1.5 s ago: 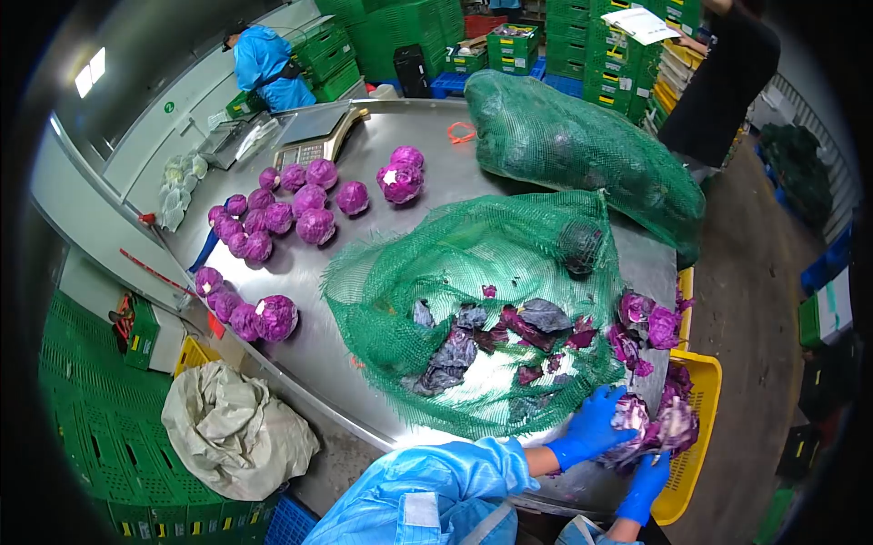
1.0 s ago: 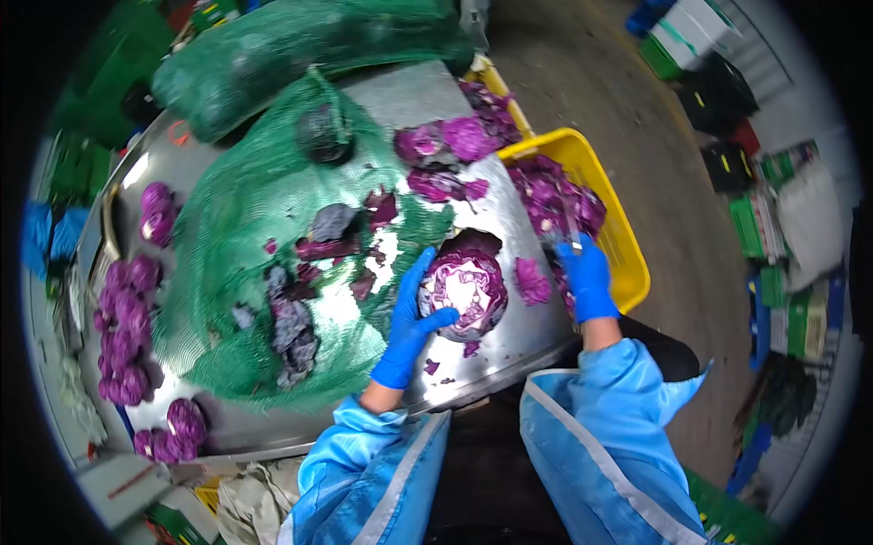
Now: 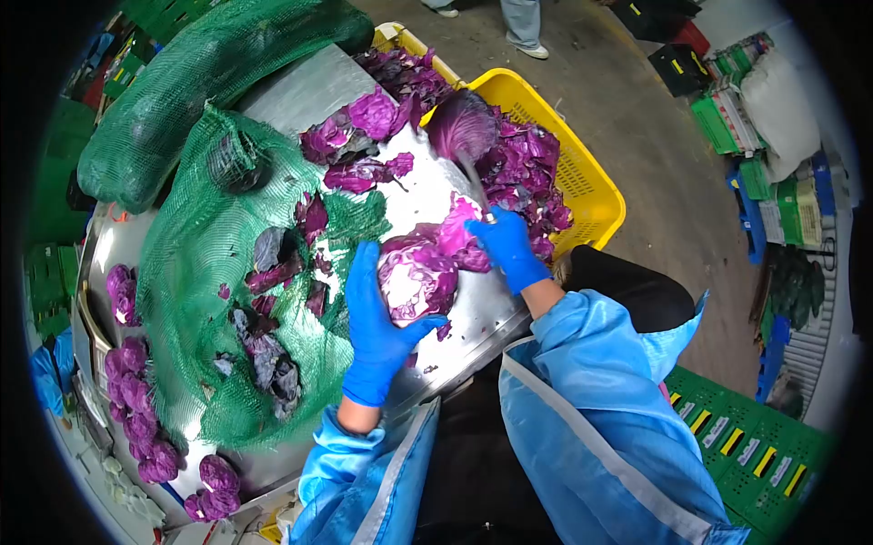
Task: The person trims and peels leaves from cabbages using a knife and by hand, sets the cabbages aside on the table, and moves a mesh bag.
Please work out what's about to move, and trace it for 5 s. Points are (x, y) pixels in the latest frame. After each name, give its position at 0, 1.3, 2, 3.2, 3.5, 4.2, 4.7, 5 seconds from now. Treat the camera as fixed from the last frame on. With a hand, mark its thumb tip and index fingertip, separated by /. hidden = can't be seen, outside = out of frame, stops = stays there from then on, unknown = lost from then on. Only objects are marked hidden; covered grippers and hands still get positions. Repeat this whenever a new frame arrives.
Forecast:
large purple cabbage: (416, 279) (441, 266) (441, 273) (443, 256) (444, 260) (430, 283) (435, 255) (446, 273)
curved knife: (479, 195) (460, 240) (488, 190) (436, 216) (450, 232) (458, 255) hidden hidden
left hand: (444, 318)/(368, 248) (460, 306)/(406, 218) (456, 321)/(407, 234) (467, 266)/(408, 220) (465, 271)/(408, 225) (438, 299)/(393, 239) (464, 280)/(394, 228) (478, 299)/(420, 238)
right hand: (463, 224)/(475, 222) (460, 263)/(468, 218) (481, 217)/(484, 222) (460, 238)/(456, 221) (460, 261)/(470, 222) (443, 279)/(442, 228) (448, 261)/(453, 220) (461, 200)/(472, 182)

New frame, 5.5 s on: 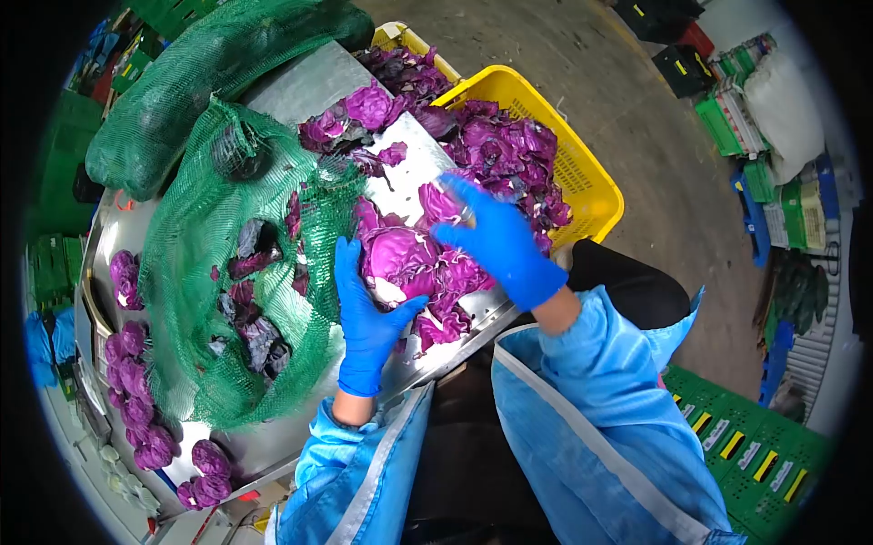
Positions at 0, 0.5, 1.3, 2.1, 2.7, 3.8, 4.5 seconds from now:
large purple cabbage: (398, 266) (395, 270) (392, 271) (382, 286) (428, 254) (428, 246) (449, 264)
curved knife: hidden (445, 223) (420, 255) (466, 178) (456, 196) (439, 223) (450, 192)
left hand: (424, 303)/(354, 244) (421, 296)/(359, 249) (416, 300)/(359, 245) (391, 319)/(342, 259) (449, 290)/(397, 224) (459, 275)/(390, 215) (469, 301)/(417, 231)
right hand: (439, 230)/(456, 187) (440, 245)/(445, 230) (418, 285)/(423, 241) (455, 229)/(452, 217) (448, 232)/(448, 227) (457, 253)/(474, 201) (449, 215)/(475, 212)

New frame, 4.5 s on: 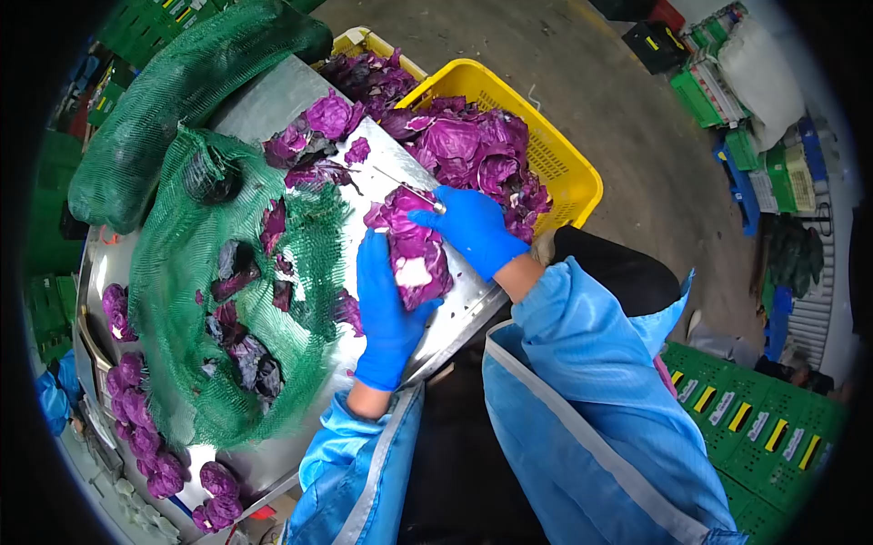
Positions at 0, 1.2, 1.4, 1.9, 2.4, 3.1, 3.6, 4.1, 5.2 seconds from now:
large purple cabbage: (416, 266) (382, 276) (378, 273) (388, 283) (387, 296) (379, 306) (360, 315) (361, 320) (357, 353)
curved knife: (412, 192) (431, 278) (448, 283) (526, 146) (403, 197) (497, 178) (414, 288) (418, 216) (365, 276)
left hand: (441, 300)/(379, 236) (409, 307)/(343, 256) (404, 293)/(337, 258) (373, 289)/(376, 252) (425, 299)/(418, 266) (435, 307)/(415, 275) (400, 319)/(387, 287) (383, 319)/(378, 298) (374, 330)/(364, 303)
right hand: (412, 215)/(441, 210) (406, 305)/(423, 262) (435, 302)/(446, 273) (526, 168)/(521, 164) (413, 259)/(400, 227) (479, 187)/(481, 176) (396, 313)/(393, 282) (415, 272)/(411, 259) (399, 337)/(395, 330)

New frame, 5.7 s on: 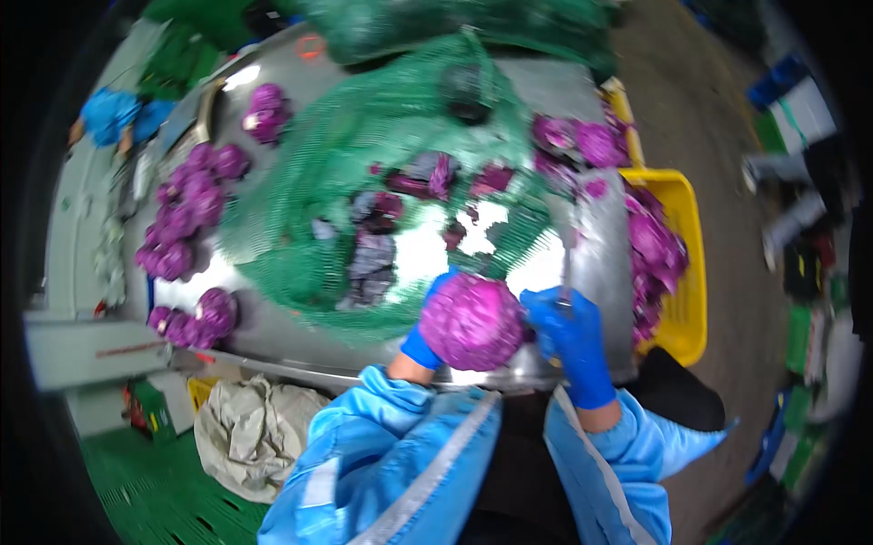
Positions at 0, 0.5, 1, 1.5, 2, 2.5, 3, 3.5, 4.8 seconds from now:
large purple cabbage: (472, 322) (221, 253) (182, 250) stops
small purple cabbage: (468, 93) (468, 93) (468, 93) (456, 97) (554, 288) (551, 285) (554, 275) (556, 295) (554, 310)
curved knife: (566, 272) (581, 294) (617, 263) (609, 263) (603, 256) (572, 296) (565, 280) (570, 286) (610, 298)
opened green mesh bag: (396, 198) (396, 198) (413, 189) (387, 194) stops
left hand: (481, 315)/(486, 291) (206, 267)/(212, 250) (406, 140)/(407, 115) (463, 87)/(441, 71) (541, 329)/(569, 234) (546, 325)/(552, 241) (546, 316)/(557, 234) (549, 332)/(556, 252) (553, 351)/(559, 280)
right hand: (533, 307)/(528, 301) (573, 278)/(564, 279) (590, 274)/(587, 279) (588, 277)/(584, 275) (583, 275)/(580, 276) (574, 324)/(580, 322) (568, 307)/(576, 304) (565, 312)/(577, 273) (607, 299)/(609, 291)

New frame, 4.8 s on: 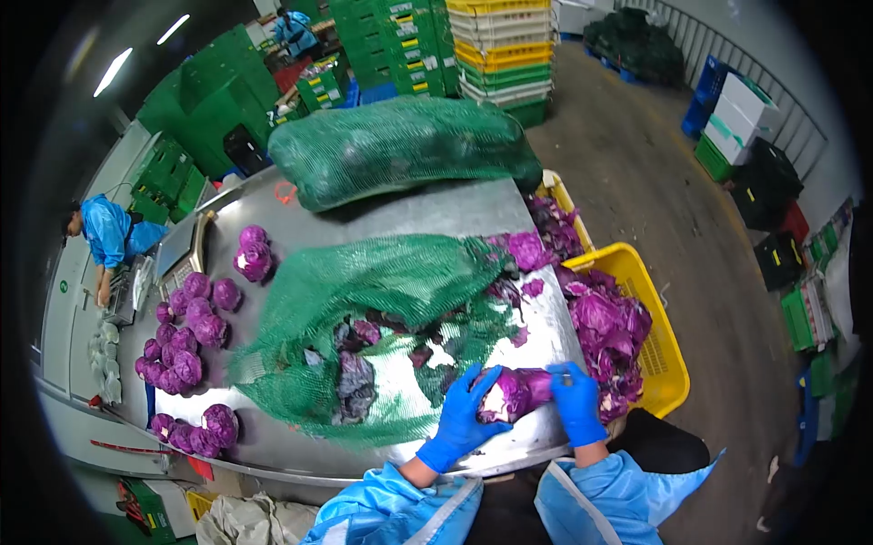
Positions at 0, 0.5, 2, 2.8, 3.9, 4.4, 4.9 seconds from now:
small purple cabbage: (502, 395) (498, 398) (518, 383) (482, 390) (504, 408) (484, 398) (485, 396)
curved knife: (557, 375) (524, 390) hidden hidden (557, 361) (509, 394) (507, 360)
left hand: (510, 427)/(497, 370) (471, 417)/(445, 358) (529, 400)/(498, 351) (493, 422)/(467, 359) (512, 443)/(486, 385) (486, 419)/(453, 369) (490, 427)/(457, 354)
right hand: (554, 376)/(554, 369) (499, 406)/(512, 368) (515, 391)/(533, 355) (566, 352)/(589, 319) (550, 357)/(555, 361) (494, 398)/(507, 382) (503, 391)/(510, 374)

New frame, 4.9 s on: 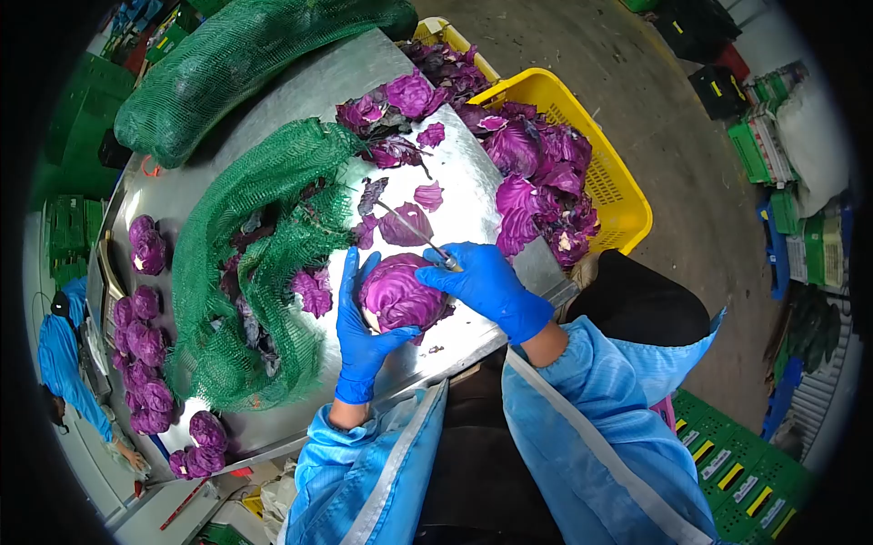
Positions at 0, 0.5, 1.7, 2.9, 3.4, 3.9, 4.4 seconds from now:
small purple cabbage: (404, 294) (407, 282) (420, 269) (421, 295) (426, 296) (406, 292) (399, 295)
curved knife: (419, 236) (421, 263) (413, 262) (473, 237) (393, 252) (479, 204) (419, 248)
left hand: (424, 332)/(351, 254) (423, 311)/(374, 227) (450, 301)/(396, 242) (442, 328)/(385, 266) (439, 329)/(396, 259) (416, 326)/(378, 264) (415, 318)/(356, 271)
right hand: (427, 278)/(431, 252) (402, 289)/(397, 242) (438, 287)/(445, 232) (449, 244)/(460, 220) (433, 279)/(433, 261) (470, 247)/(469, 251) (415, 280)/(421, 260)

